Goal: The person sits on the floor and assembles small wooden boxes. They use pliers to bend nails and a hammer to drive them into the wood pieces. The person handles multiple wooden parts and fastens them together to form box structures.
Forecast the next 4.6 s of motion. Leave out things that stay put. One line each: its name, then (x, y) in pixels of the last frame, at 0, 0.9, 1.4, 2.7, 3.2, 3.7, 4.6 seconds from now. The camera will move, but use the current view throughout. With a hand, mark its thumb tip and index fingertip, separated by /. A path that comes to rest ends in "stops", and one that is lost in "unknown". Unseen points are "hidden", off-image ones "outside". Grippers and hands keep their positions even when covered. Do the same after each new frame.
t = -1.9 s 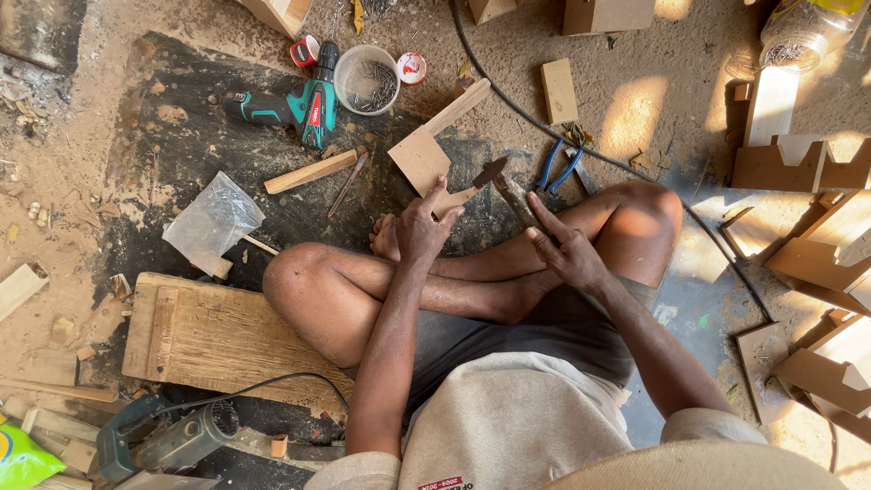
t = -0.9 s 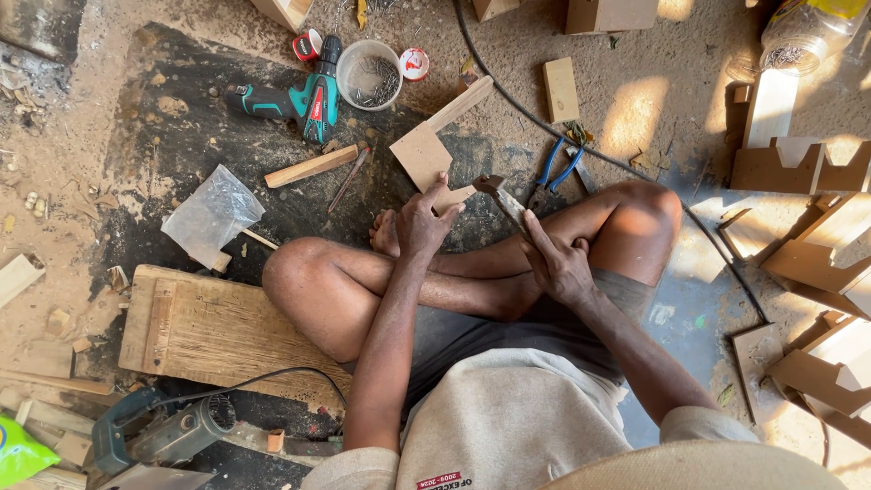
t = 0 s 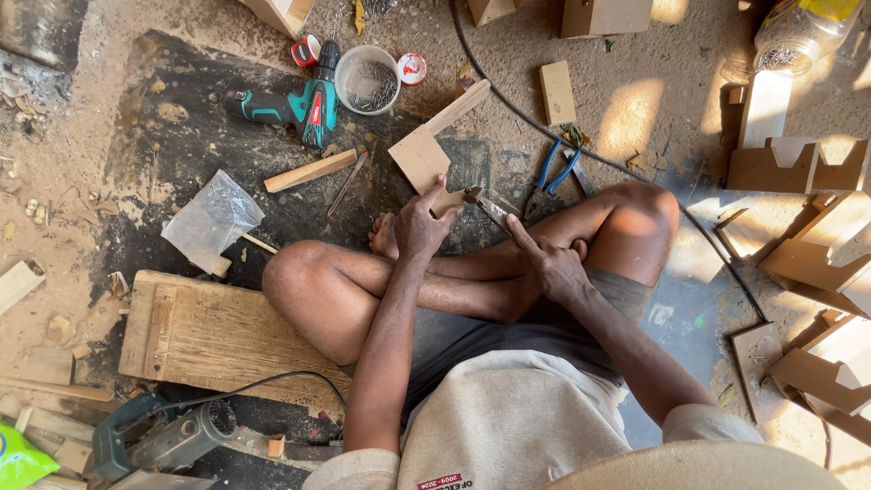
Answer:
hammer with wooden handle: (493, 211) (505, 204) (496, 205) (491, 178) stops
blue-handled pliers: (548, 176) (548, 176) (548, 176) (552, 158) (554, 158) (530, 175) (473, 195)
left hand: (459, 210)/(441, 179) (459, 212)/(440, 180) (459, 211)/(440, 177) (429, 198)/(418, 174) (422, 192)/(410, 169) (447, 222)/(426, 181) (458, 224)/(454, 195)
right hand: (520, 251)/(522, 215) (523, 247)/(528, 212) (518, 240)/(521, 204) (527, 189)/(551, 152) (527, 180)/(544, 164) (546, 154)/(528, 160) (479, 188)/(472, 186)

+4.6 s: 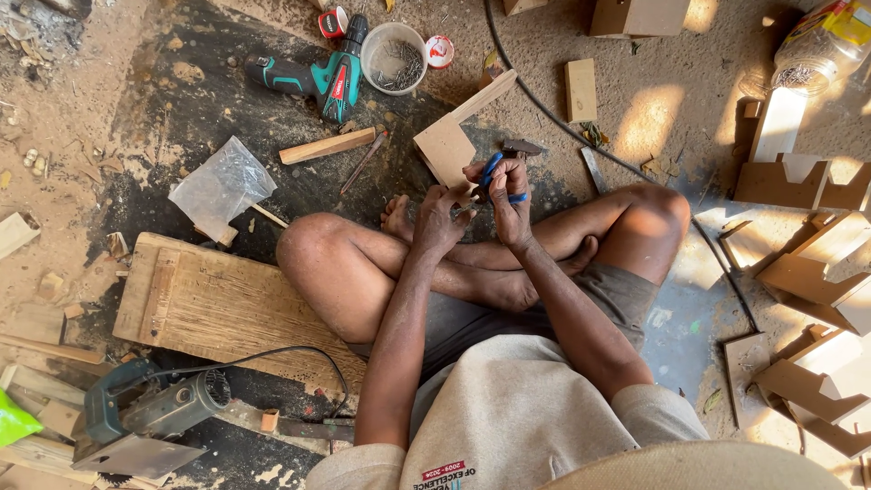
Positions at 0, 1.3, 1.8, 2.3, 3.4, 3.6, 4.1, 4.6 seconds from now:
blue-handled pliers: (491, 182) (487, 187) (489, 191) (486, 188) (471, 201) stops
left hand: (469, 213)/(467, 183) (471, 207)/(470, 190) (467, 195)/(448, 169) (467, 201)/(472, 191) (454, 208)/(456, 202) (455, 208)/(455, 193) (448, 210)/(449, 196) (447, 211)/(449, 198)
right hand: (499, 175)/(491, 173) (502, 186)/(483, 166) (504, 187)/(500, 179) (515, 179)/(498, 177) (480, 191)/(476, 203) (483, 193)/(459, 194) (488, 198)/(452, 200) (482, 197)/(450, 200)

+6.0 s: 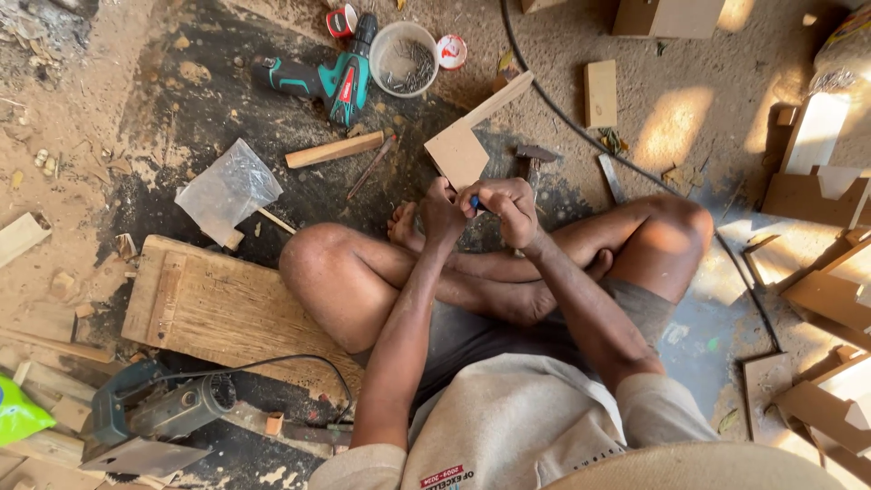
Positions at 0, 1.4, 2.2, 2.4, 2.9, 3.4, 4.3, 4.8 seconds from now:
blue-handled pliers: (475, 201) (487, 193) (475, 206) (493, 190) (505, 196) (542, 197) (481, 281) (481, 249)
right hand: (492, 186)/(470, 204) (509, 193)/(496, 199) (490, 197)/(469, 210) (524, 176)/(509, 202) (543, 178)/(524, 197) (605, 181)/(592, 171) (499, 282)/(500, 280) (500, 264)/(495, 254)

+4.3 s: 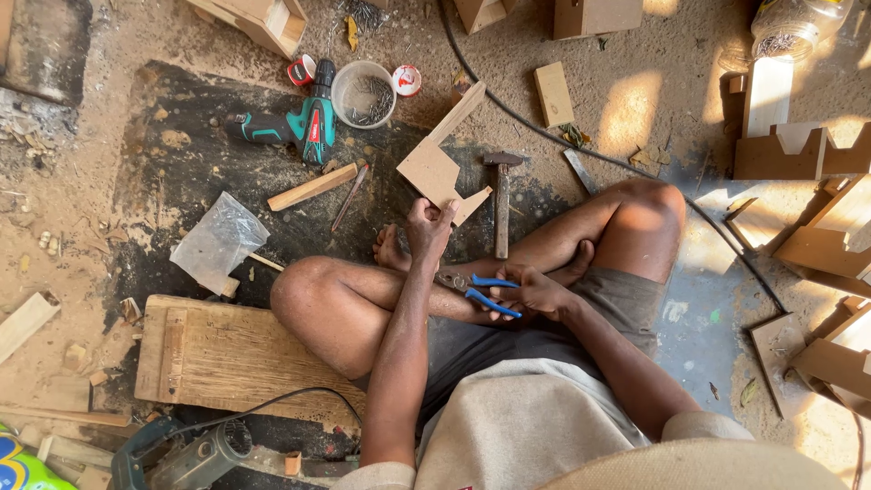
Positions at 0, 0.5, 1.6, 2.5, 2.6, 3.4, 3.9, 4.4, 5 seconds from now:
blue-handled pliers: (476, 290) (470, 258) (461, 240) (463, 240) (463, 239) (465, 233) (471, 226) (523, 175) (516, 163)
left hand: (456, 202)/(442, 208) (444, 205)/(440, 207) (443, 211)/(429, 206) (437, 218)/(436, 217) (438, 217)/(436, 216) (438, 222)/(437, 220) (439, 221)/(437, 214) (447, 228)/(414, 202) (443, 224)/(419, 192)
right hand: (494, 288)/(495, 286) (491, 270)/(486, 262) (466, 249)/(454, 263) (466, 252)/(461, 265) (467, 252)/(462, 266) (473, 249)/(467, 261) (479, 243)/(470, 253) (525, 185)/(511, 194) (508, 171)/(502, 181)

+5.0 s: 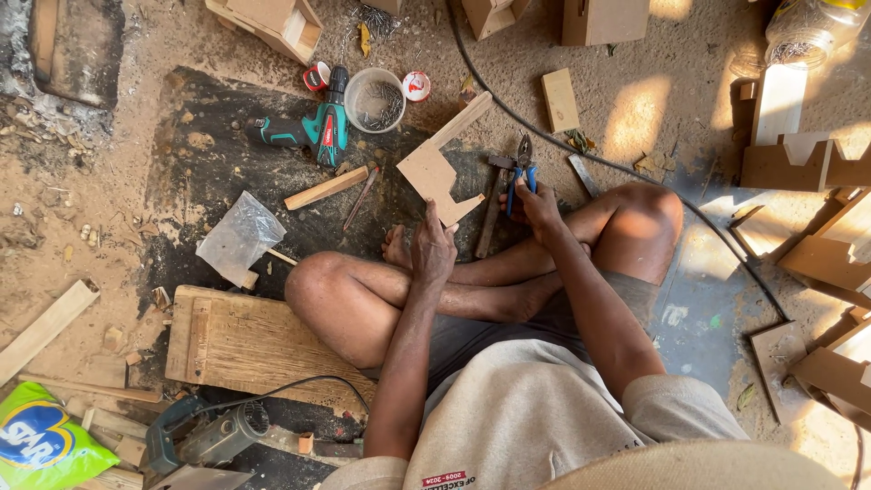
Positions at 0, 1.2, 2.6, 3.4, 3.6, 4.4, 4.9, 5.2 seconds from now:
hammer with wooden handle: (494, 195) (494, 195) (502, 195) (522, 199) (525, 213) (519, 214) stops
left hand: (451, 224)/(428, 193) (394, 169)/(388, 161) (378, 119)/(380, 114) (438, 209)/(439, 202) (437, 208)/(439, 202) (441, 212)/(444, 199) stops
right hand: (515, 174)/(510, 183) (476, 210)/(481, 187) (486, 224)/(516, 199) (529, 225)/(525, 212) (531, 239)/(528, 221) stops

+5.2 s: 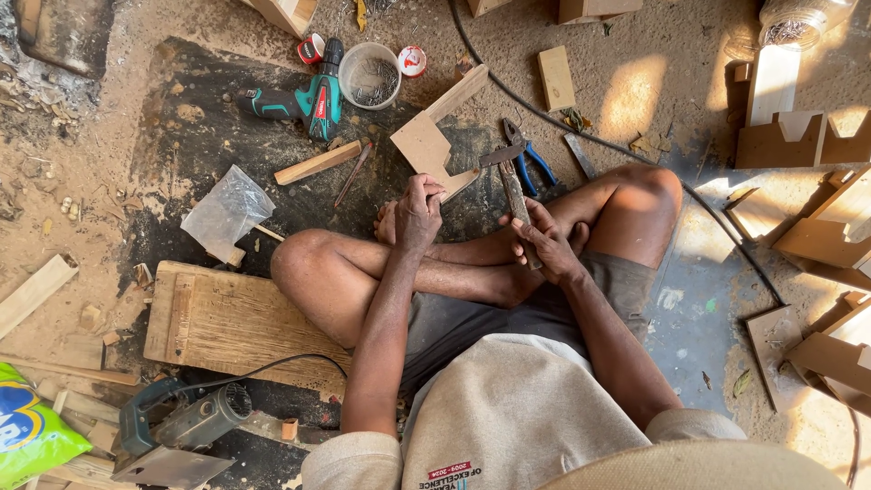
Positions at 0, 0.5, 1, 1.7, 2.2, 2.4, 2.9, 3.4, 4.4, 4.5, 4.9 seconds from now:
hammer with wooden handle: (512, 186) (487, 204) (478, 201) (483, 196) (485, 196) (481, 198) (499, 193) (487, 197) stops
left hand: (437, 195)/(432, 181) (443, 198)/(434, 183) (447, 197)/(438, 186) (449, 196)/(440, 184) (450, 196)/(440, 181) (447, 193)/(438, 178) (446, 202)/(425, 176) (447, 199)/(442, 182) (447, 188)/(446, 183) (443, 187)/(443, 180) (444, 187)/(451, 187)
right hand: (520, 222)/(516, 201) (501, 240)/(511, 198) (498, 239)/(498, 200) (505, 235)/(506, 195) (506, 235)/(507, 196) (504, 237)/(501, 198) (513, 232)/(521, 192) (504, 236)/(508, 196) (507, 230)/(514, 191) stops

